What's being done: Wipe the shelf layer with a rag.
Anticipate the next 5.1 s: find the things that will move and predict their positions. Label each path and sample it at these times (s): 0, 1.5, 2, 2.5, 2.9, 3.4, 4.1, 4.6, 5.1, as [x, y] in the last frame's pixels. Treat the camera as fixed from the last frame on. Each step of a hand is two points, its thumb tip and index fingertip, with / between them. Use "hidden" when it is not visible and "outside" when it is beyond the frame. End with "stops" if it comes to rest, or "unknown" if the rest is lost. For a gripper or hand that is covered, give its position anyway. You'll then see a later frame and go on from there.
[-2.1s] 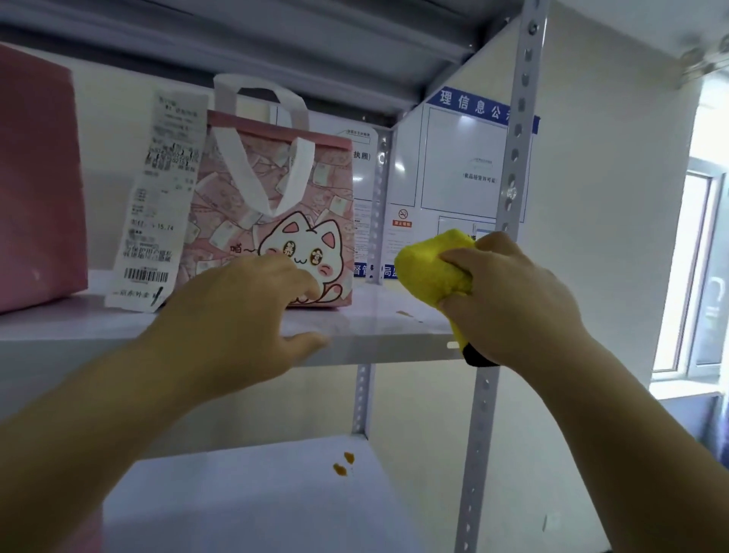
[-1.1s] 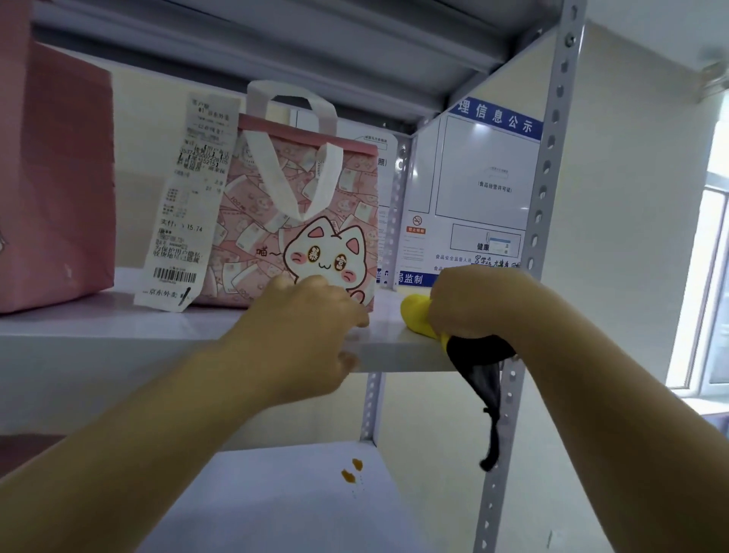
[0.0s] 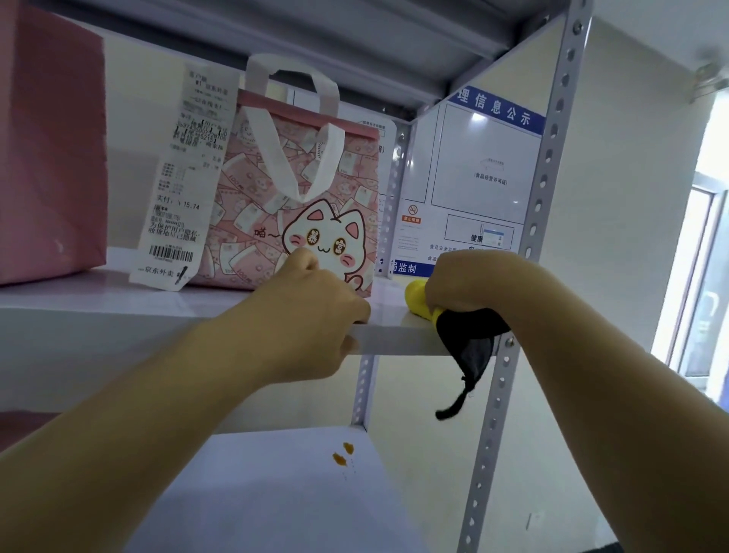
yellow rag with black trim: [426, 301] [284, 315] [313, 315] [297, 342] outside outside [368, 483] [308, 464] [338, 441]
left hand: [370, 328]/[371, 311] [226, 334]/[196, 295] [223, 333]/[196, 292] [173, 396]/[161, 327] outside/[157, 533] outside outside/[250, 527] [262, 549]/[253, 531] [261, 551]/[249, 536]
right hand: [434, 293]/[449, 301] [252, 283]/[236, 270] [316, 295]/[272, 296] [309, 351]/[246, 307] outside/[235, 506] outside/[364, 532] [363, 499]/[369, 475] [309, 473]/[305, 462] [333, 452]/[336, 442]

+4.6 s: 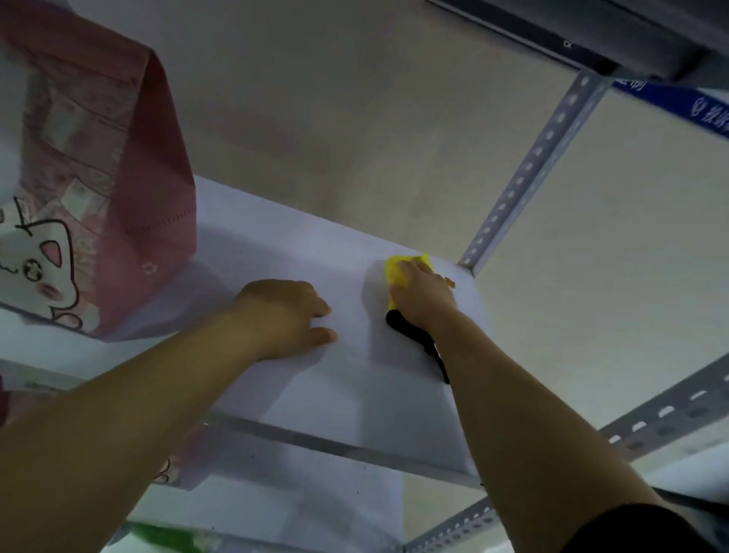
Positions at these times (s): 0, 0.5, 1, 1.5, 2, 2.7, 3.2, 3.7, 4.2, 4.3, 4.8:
yellow rag with black trim: [403, 277] [443, 271] [447, 274] [454, 274] [435, 290] [399, 360] [319, 509] outside [371, 528] [367, 527] [278, 498]
left hand: [339, 327]/[333, 309] [337, 328]/[328, 312] [337, 329]/[333, 304] [337, 328]/[333, 303] [335, 331]/[329, 300] [231, 395]/[227, 390] [152, 508]/[167, 478] outside outside/[219, 536] outside/[221, 513] [215, 527]/[223, 508]
right hand: [402, 286]/[400, 276] [433, 278]/[438, 272] [445, 280]/[442, 281] [443, 287]/[445, 279] [428, 307]/[430, 294] [396, 377]/[405, 337] outside/[318, 480] outside [372, 552]/[382, 513] outside/[378, 516] [268, 520]/[281, 479]

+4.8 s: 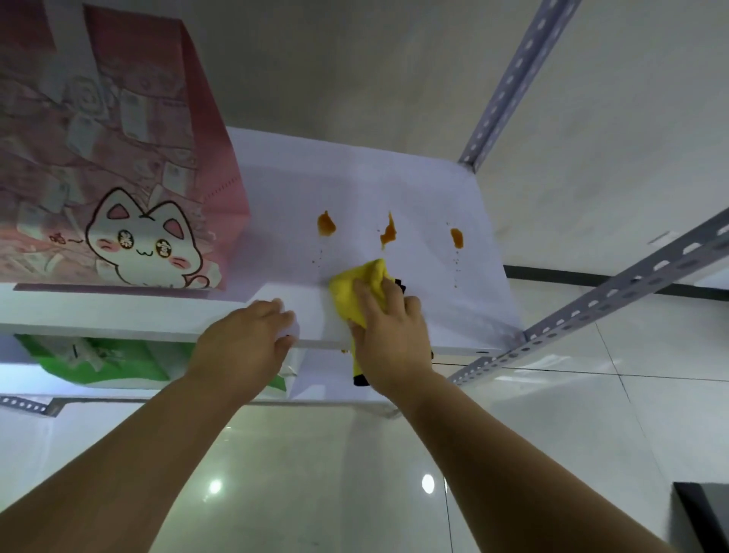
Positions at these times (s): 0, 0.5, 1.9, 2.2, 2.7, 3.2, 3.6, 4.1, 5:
yellow rag with black trim: [360, 296] [474, 271] [366, 213] [381, 290] [369, 288] [329, 193] [325, 239] [372, 257] [353, 291]
left hand: [290, 332]/[293, 315] [307, 312]/[296, 311] [298, 290]/[293, 287] [294, 288]/[291, 290] [294, 291]/[290, 298] [285, 321]/[285, 324] [282, 324]/[286, 324] [272, 340]/[271, 328] [270, 336]/[273, 335]
right hand: [355, 320]/[359, 277] [468, 289]/[489, 267] [367, 224]/[362, 197] [388, 319]/[377, 284] [376, 310]/[364, 280] [326, 200]/[322, 175] [330, 250]/[320, 222] [375, 268]/[368, 242] [358, 311]/[351, 280]

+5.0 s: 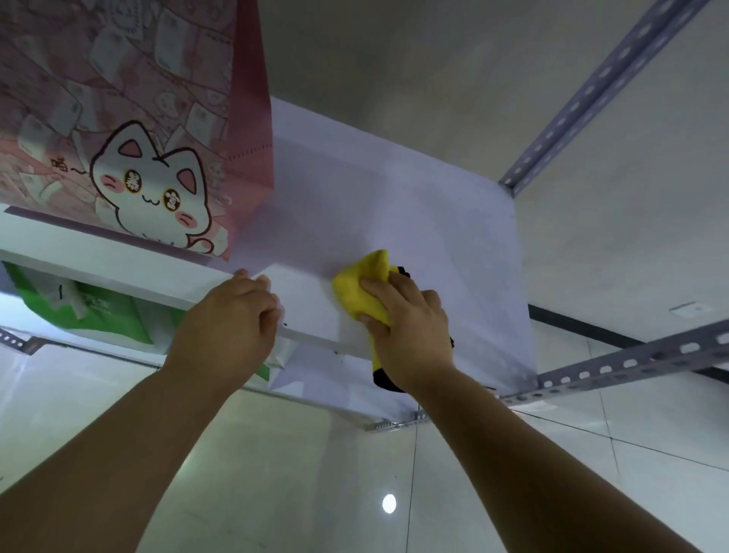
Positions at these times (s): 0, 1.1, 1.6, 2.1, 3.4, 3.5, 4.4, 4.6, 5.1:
yellow rag with black trim: [364, 292] [380, 474] [374, 423] [389, 378] [360, 340] [352, 328] [340, 376] [370, 356] [390, 310]
left hand: [266, 321]/[269, 321] [296, 505]/[291, 494] [321, 439]/[317, 429] [327, 397]/[324, 374] [323, 398]/[321, 369] [323, 397]/[320, 369] [323, 398]/[317, 370] [326, 390]/[314, 380] [334, 373]/[324, 366]
right hand: [366, 314]/[364, 279] [382, 486]/[377, 448] [378, 432]/[377, 408] [385, 386]/[392, 366] [359, 346]/[365, 326] [354, 334]/[357, 312] [340, 385]/[333, 366] [370, 363]/[369, 343] [387, 321]/[394, 302]

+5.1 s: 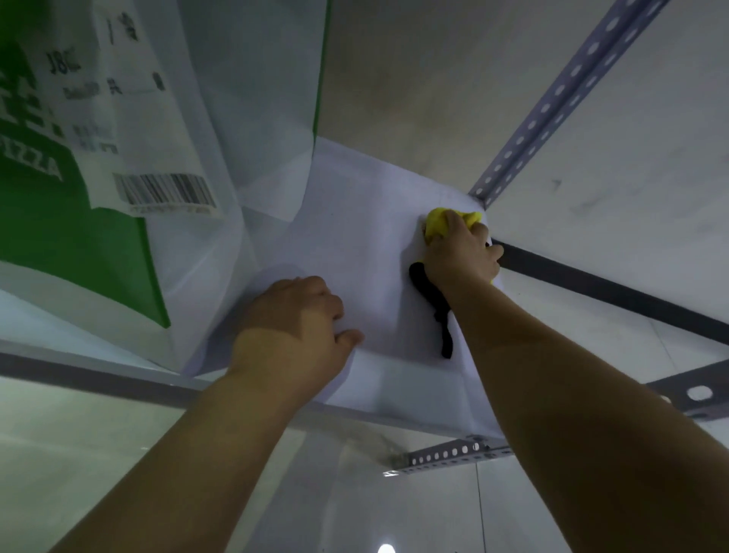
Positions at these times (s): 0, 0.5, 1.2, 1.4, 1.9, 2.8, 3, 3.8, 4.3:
yellow rag with black trim: [444, 228] [435, 202] [427, 215] [390, 223] [408, 269] [431, 361] [431, 390] hidden hidden
left hand: [354, 338]/[331, 324] [365, 323]/[340, 310] [362, 329]/[335, 318] [361, 328]/[335, 312] [353, 330]/[335, 311] [343, 380]/[337, 383] [351, 421]/[341, 413] unknown
right hand: [439, 248]/[449, 216] [435, 208]/[435, 189] [423, 231]/[433, 200] [390, 237]/[388, 204] [408, 286]/[405, 250] [441, 381]/[436, 331] [449, 411]/[427, 359] unknown

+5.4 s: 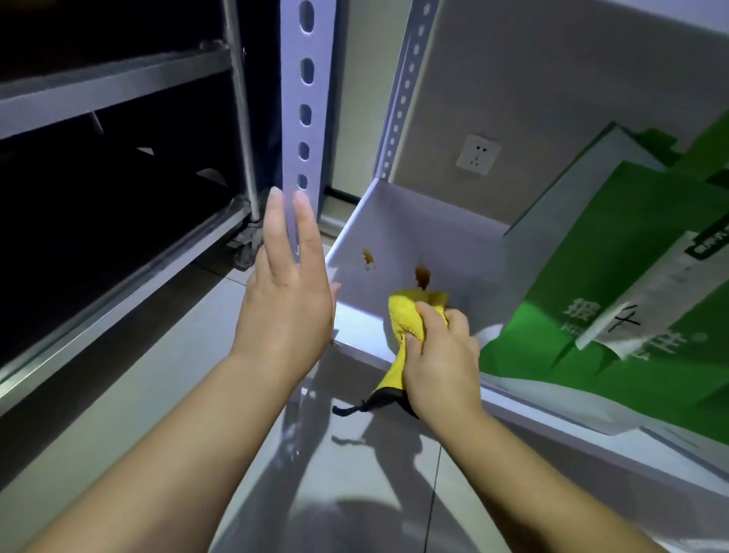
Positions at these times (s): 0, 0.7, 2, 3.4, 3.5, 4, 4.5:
yellow rag with black trim: [410, 328] [406, 247] [403, 252] [344, 304] [346, 319] [403, 351] hidden
left hand: [335, 282]/[290, 199] [295, 285]/[303, 213] [294, 286]/[304, 209] [298, 284]/[306, 209] [302, 288]/[305, 202] [294, 343]/[296, 251] unknown
right hand: [413, 331]/[416, 301] [407, 261]/[412, 247] [413, 266]/[408, 246] [341, 307]/[331, 280] [350, 324]/[336, 296] [411, 351]/[396, 318] unknown

